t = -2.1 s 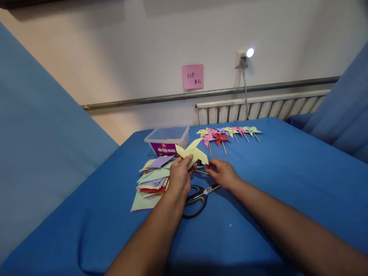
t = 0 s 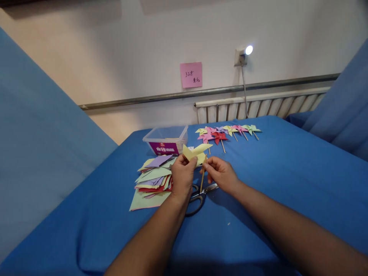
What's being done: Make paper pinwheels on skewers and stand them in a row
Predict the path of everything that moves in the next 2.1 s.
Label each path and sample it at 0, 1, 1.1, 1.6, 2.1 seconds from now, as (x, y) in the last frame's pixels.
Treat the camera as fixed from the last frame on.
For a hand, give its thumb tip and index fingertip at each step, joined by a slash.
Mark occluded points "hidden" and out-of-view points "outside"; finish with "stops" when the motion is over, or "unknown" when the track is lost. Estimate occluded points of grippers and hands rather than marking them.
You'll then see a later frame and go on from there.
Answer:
yellow paper pinwheel: (196, 154) (203, 156) stops
left hand: (198, 157)/(194, 155) (202, 160)/(199, 160) stops

